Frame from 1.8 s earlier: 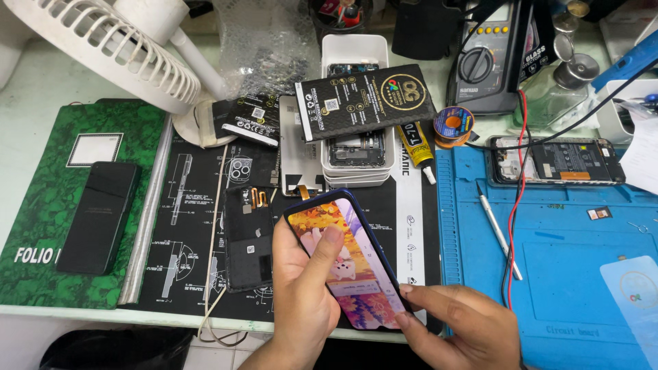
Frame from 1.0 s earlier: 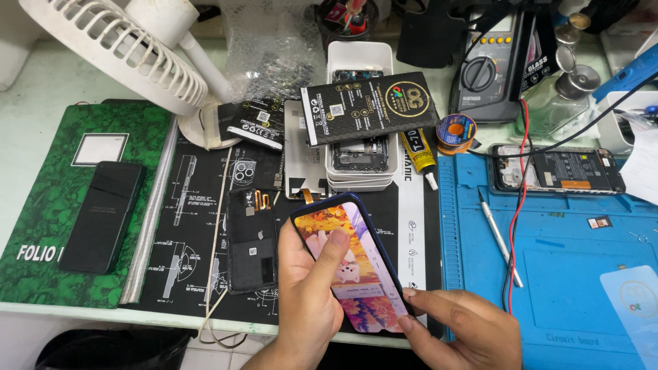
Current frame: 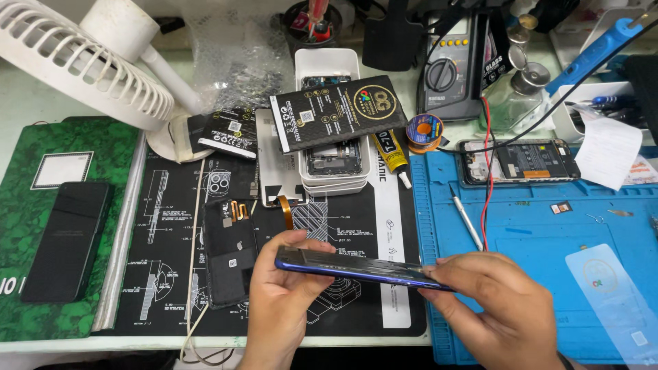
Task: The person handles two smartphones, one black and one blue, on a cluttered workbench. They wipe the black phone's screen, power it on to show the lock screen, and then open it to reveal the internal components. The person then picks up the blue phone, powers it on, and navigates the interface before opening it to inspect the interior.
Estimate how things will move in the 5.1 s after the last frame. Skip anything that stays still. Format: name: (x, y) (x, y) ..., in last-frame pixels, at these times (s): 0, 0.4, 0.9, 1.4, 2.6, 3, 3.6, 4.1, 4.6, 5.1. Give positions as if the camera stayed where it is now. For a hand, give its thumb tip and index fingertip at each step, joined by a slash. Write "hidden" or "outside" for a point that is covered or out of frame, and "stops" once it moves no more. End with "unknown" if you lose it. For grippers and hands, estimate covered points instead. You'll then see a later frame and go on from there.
blue smartphone without back cover: (362, 269) (373, 276) (384, 273) (385, 272) (378, 284) (383, 281) (389, 277) (399, 265) (388, 254) (366, 259)
left hand: (328, 275)/(305, 234) (345, 293)/(325, 265) (351, 296)/(346, 279) (355, 299)/(350, 282) (358, 301)/(352, 279) (355, 302)/(350, 281) (355, 292)/(344, 273) (371, 297)/(364, 272) (371, 285)/(363, 259) (368, 269)/(370, 245)
right hand: (429, 293)/(438, 271) (443, 302)/(443, 275) (435, 296)/(450, 282) (434, 293)/(446, 282) (441, 295)/(440, 288) (434, 300)/(454, 270) (435, 300)/(445, 242) (433, 273)/(427, 249) (402, 297)/(397, 277) (384, 299)/(395, 273)

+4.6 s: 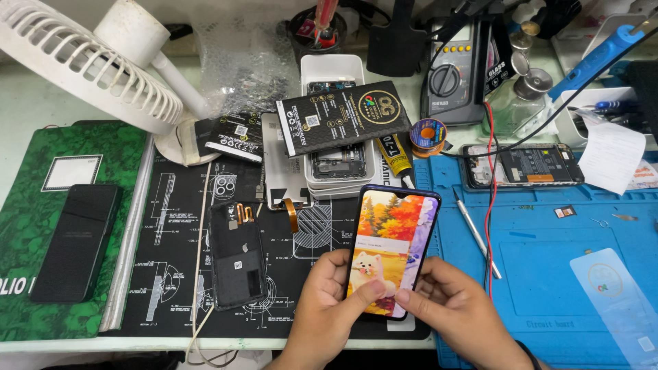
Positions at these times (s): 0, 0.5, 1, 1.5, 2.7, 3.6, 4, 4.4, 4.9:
blue smartphone without back cover: (391, 253) (369, 258) (371, 259) (364, 258) (390, 283) (390, 278) (394, 275) (367, 250) (360, 257)
left hand: (375, 283)/(366, 258) (371, 267)/(373, 244) (367, 266)/(378, 252) (371, 268)/(370, 247) (376, 284)/(364, 255) (384, 288)/(370, 263) (390, 301)/(387, 263) (372, 286)/(375, 255) (375, 274)/(361, 236)
right hand: (404, 295)/(399, 275) (388, 297)/(399, 271) (383, 295)/(396, 268) (382, 301)/(398, 274) (405, 293)/(427, 268) (415, 289)/(430, 267) (431, 269)/(443, 245) (401, 299)/(399, 256) (383, 299)/(392, 279)

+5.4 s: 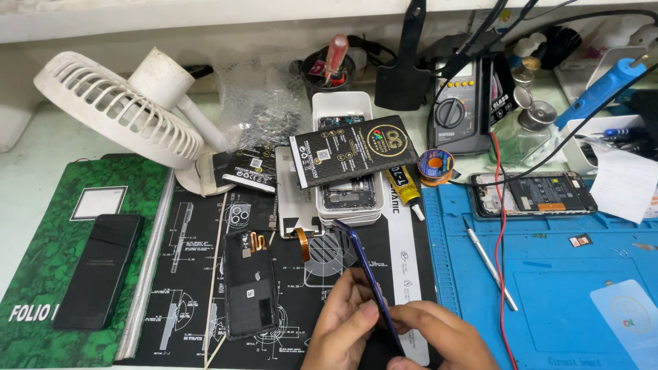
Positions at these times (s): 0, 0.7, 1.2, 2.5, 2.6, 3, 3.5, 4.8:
blue smartphone without back cover: (370, 288) (379, 306) (388, 312) (401, 311) (401, 310) (385, 301) (376, 299) (322, 285)
left hand: (370, 303)/(377, 271) (362, 326)/(392, 291) (381, 343)/(403, 295) (391, 337)/(417, 303) (391, 333)/(416, 302) (381, 316)/(396, 299) (372, 305)/(388, 293) (318, 291)/(343, 265)
right hand: (390, 362)/(390, 312) (399, 340)/(398, 319) (400, 349)/(402, 333) (415, 337)/(433, 317) (415, 337)/(431, 318) (406, 338)/(416, 324) (408, 340)/(413, 312) outside

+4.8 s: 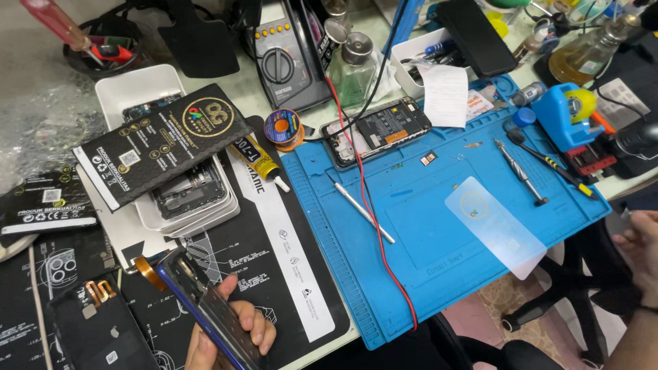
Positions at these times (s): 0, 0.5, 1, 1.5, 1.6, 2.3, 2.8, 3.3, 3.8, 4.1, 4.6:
blue smartphone without back cover: (209, 313) (217, 319) (251, 307) (293, 298) (290, 303) (283, 301) (269, 326) (275, 338) (274, 332) stops
left hand: (202, 325)/(232, 278) (209, 335)/(233, 280) (250, 316)/(249, 276) (277, 358)/(270, 292) (288, 357)/(257, 277) (289, 331)/(193, 283) (275, 322)/(245, 282) (289, 338)/(262, 286) (287, 336)/(253, 288) stops

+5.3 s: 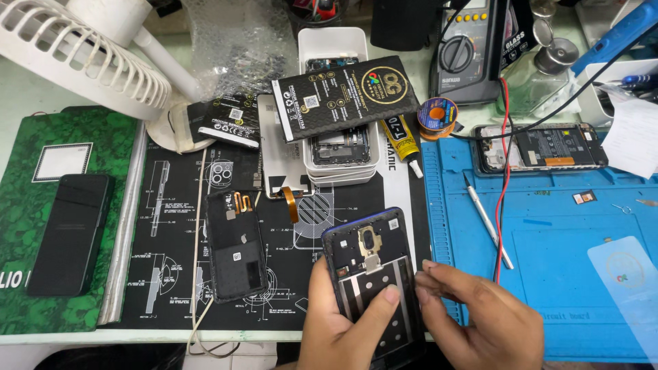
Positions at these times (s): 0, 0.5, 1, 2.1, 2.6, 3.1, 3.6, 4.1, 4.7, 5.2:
blue smartphone without back cover: (374, 286) (375, 284) (372, 280) (366, 282) (369, 284) (372, 282) (343, 277) (328, 277) (305, 265) (305, 263)
left hand: (389, 293)/(365, 245) (395, 295)/(365, 244) (392, 290)/(361, 245) (378, 289)/(353, 244) (386, 293)/(359, 247) (389, 291)/(361, 245) (356, 277)/(327, 240) (341, 280)/(317, 230) (319, 268)/(309, 237) (317, 266)/(308, 236)
right hand: (422, 290)/(434, 264) (412, 280)/(422, 263) (411, 284)/(426, 258) (407, 289)/(434, 251) (413, 276)/(430, 258) (410, 275)/(433, 248) (447, 258)/(444, 225) (546, 271)/(554, 237) outside outside

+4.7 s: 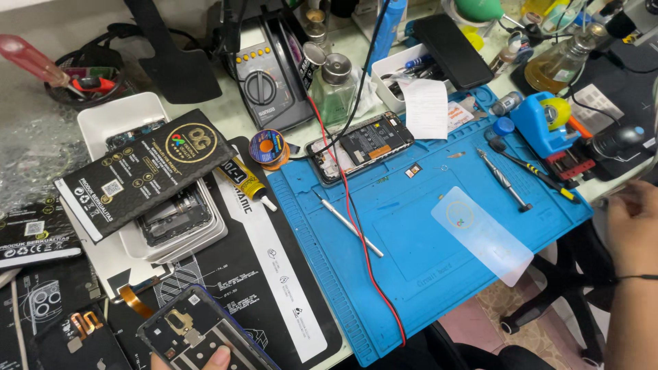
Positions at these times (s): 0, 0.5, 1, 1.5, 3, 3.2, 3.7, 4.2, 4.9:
blue smartphone without back cover: (206, 344) (205, 342) (219, 348) (241, 354) (261, 353) (258, 353) (259, 338) (272, 322) (265, 336)
left hand: (221, 340)/(201, 311) (219, 340)/(200, 310) (227, 347)/(192, 310) (252, 347)/(218, 304) (271, 350)/(243, 306) (269, 350)/(242, 307) (256, 336)/(236, 301) (273, 355)/(220, 279) (269, 352)/(189, 285)
right hand: (613, 200)/(623, 191) (610, 209)/(622, 198) (563, 206)/(571, 194) (474, 228)/(478, 214) (351, 321)/(332, 286) (347, 321)/(328, 282) (313, 365)/(304, 296) outside/(285, 311) (310, 317)/(306, 310)

